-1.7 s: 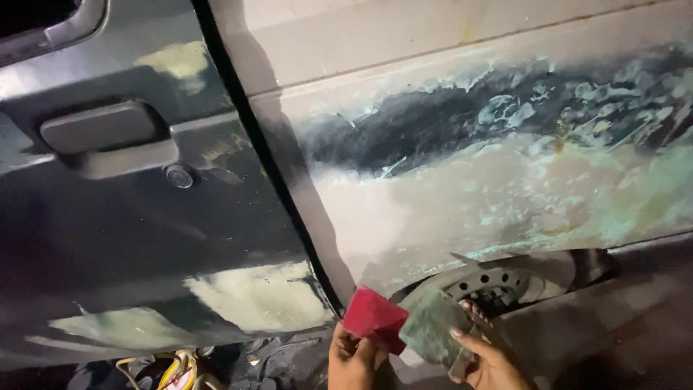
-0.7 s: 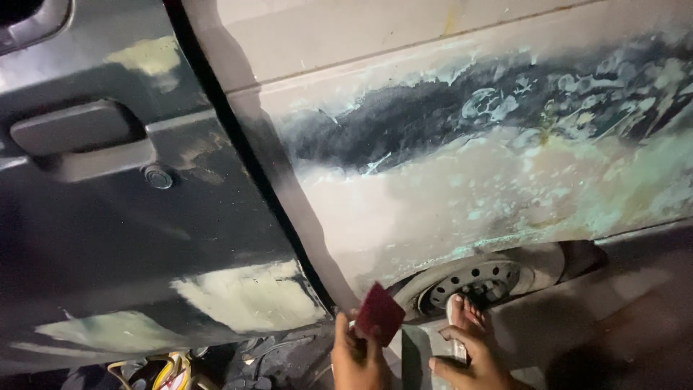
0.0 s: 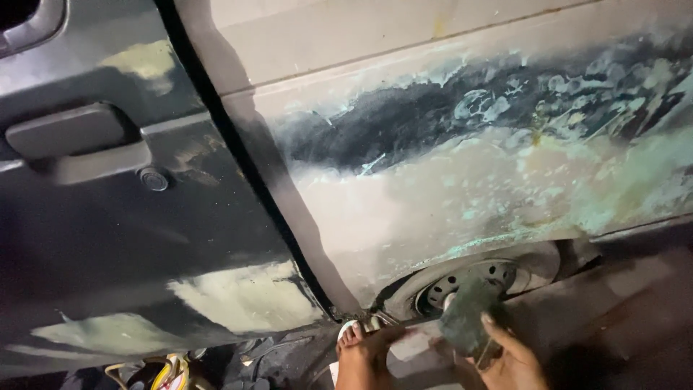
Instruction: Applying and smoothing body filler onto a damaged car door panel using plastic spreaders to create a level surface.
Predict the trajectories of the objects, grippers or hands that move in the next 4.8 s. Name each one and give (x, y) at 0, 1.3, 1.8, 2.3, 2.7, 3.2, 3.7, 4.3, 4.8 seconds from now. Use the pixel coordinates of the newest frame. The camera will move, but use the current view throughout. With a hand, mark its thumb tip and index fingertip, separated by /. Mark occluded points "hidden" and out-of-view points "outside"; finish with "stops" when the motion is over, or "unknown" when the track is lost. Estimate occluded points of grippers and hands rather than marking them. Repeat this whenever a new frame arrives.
red plastic spreader: (392, 339) (390, 342) (400, 350) (386, 331) (385, 314) (383, 306) (383, 303) (380, 307) (356, 305)
filler-stained putty knife: (472, 317) (453, 316) (473, 308) (459, 316) (472, 250) (403, 176) (397, 211) (383, 205) (433, 316)
left hand: (404, 362)/(414, 325) (382, 325)/(376, 316) (395, 327)/(395, 334) (375, 332)/(359, 340) (375, 315)/(373, 313) (371, 306)/(375, 313) (372, 306)/(372, 309) (369, 307)/(372, 306) (353, 311)/(355, 302)
right hand: (481, 318)/(469, 303) (460, 320)/(479, 310) (483, 314)/(492, 313) (471, 324)/(460, 321) (487, 261)/(487, 247) (417, 214)/(376, 188) (434, 242)/(378, 213) (392, 233)/(357, 207) (444, 298)/(443, 296)

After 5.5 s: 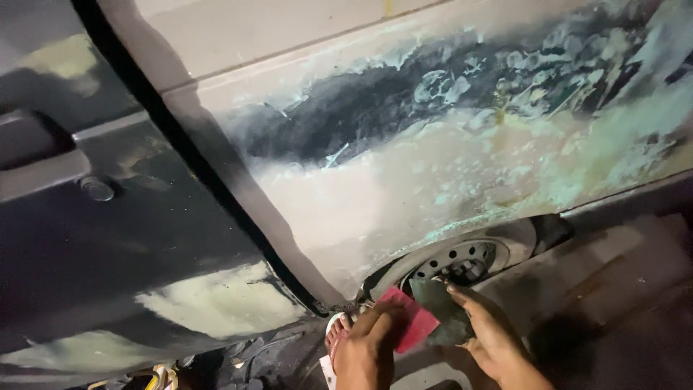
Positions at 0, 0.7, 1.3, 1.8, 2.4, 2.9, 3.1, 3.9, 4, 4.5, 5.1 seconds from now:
red plastic spreader: (407, 319) (386, 324) (373, 326) (375, 330) (382, 328) (378, 330) (379, 332) (357, 324) (358, 323) (370, 322) (372, 328)
filler-stained putty knife: (442, 310) (453, 259) (512, 232) (500, 233) (469, 235) (465, 248) (506, 238) (445, 267) (447, 277) (438, 267) (431, 266)
left hand: (386, 330)/(406, 315) (374, 340)/(373, 311) (355, 333)/(354, 321) (355, 328)/(345, 315) (364, 334)/(339, 328) (362, 326)/(341, 316) (362, 323)/(340, 316) (354, 316)/(357, 316) (356, 324)/(357, 320) (346, 312)/(341, 324) (346, 318)/(329, 341)
right hand: (448, 284)/(438, 284) (463, 267)/(462, 263) (518, 239)/(520, 226) (499, 244)/(496, 230) (471, 252)/(460, 232) (474, 260)/(467, 242) (508, 248)/(509, 236) (448, 268)/(454, 255) (455, 274)/(459, 267) (447, 278)/(446, 275) (438, 273)/(444, 273)

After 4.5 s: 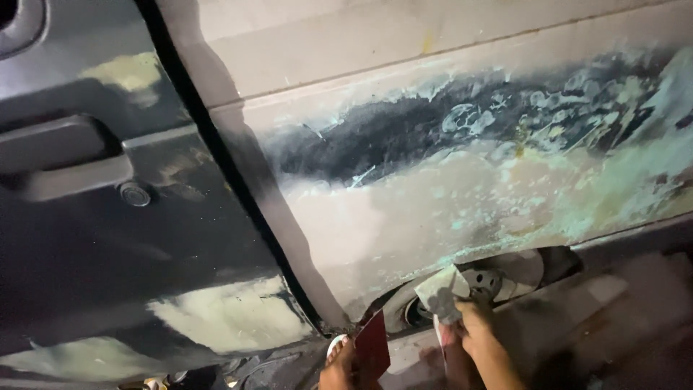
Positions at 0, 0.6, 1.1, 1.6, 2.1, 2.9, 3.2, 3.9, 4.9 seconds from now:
red plastic spreader: (371, 347) (372, 353) (375, 355) (376, 353) (384, 354) (378, 356) (377, 358) (374, 355) (388, 333)
filler-stained putty knife: (444, 292) (438, 291) (440, 292) (447, 288) (434, 300) (434, 289) (433, 290) (429, 281) (426, 319)
left hand: (348, 334)/(341, 347) (346, 341)/(327, 364) (345, 341)/(339, 352) (353, 343)/(345, 339) (360, 341)/(346, 340) (361, 345)/(347, 342) (357, 344)/(346, 341) (358, 342)/(346, 351) (373, 326)/(375, 335)
right hand: (453, 304)/(452, 301) (445, 299)/(451, 298) (455, 304)/(455, 300) (460, 295)/(467, 279) (442, 309)/(446, 307) (440, 301)/(442, 302) (442, 298)/(447, 298) (437, 285)/(447, 276) (444, 334)/(438, 314)

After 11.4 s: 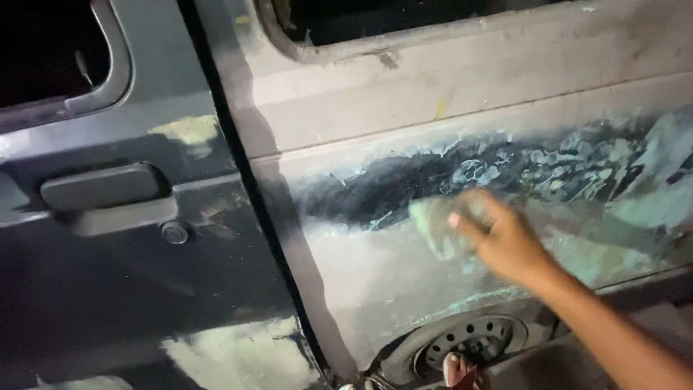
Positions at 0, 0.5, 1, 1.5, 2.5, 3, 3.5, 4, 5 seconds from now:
red plastic spreader: hidden hidden (370, 370) (397, 381) (380, 383) (355, 369) (397, 369) (380, 383) outside
filler-stained putty knife: (444, 225) (367, 292) (445, 350) (454, 349) (429, 373) outside (443, 368) (458, 366) (457, 361)
right hand: (455, 219)/(453, 207) (384, 290)/(375, 287) (451, 389)/(459, 354) (465, 359)/(478, 336) (440, 383)/(444, 363) outside/(449, 360) outside/(454, 380) (462, 376)/(452, 373) (470, 375)/(480, 355)

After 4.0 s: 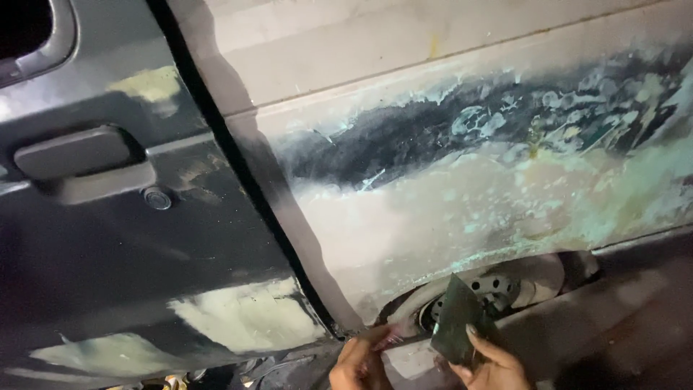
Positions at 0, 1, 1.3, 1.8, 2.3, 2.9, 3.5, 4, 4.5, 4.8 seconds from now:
red plastic spreader: (381, 339) (378, 348) (392, 347) (392, 346) (364, 333) (397, 352) (392, 341) (377, 337) (380, 337) (389, 337)
filler-stained putty knife: (462, 323) (461, 318) (449, 323) (440, 335) (432, 350) (482, 298) (461, 337) (450, 331) (468, 281) (441, 218)
left hand: (387, 338)/(395, 329) (360, 335)/(357, 329) (376, 335)/(375, 332) (375, 334)/(376, 343) (346, 329)/(342, 317) (387, 344)/(389, 345) (384, 337)/(386, 329) (361, 332)/(362, 321) (369, 335)/(368, 331) (377, 331)/(373, 343)
right hand: (466, 331)/(456, 329) (473, 331)/(485, 312) (462, 338)/(476, 318) (450, 345)/(455, 324) (440, 357)/(436, 335) (489, 326)/(497, 323) (475, 337)/(472, 331) (475, 346)/(456, 338) (480, 294)/(485, 298) (451, 225)/(455, 230)

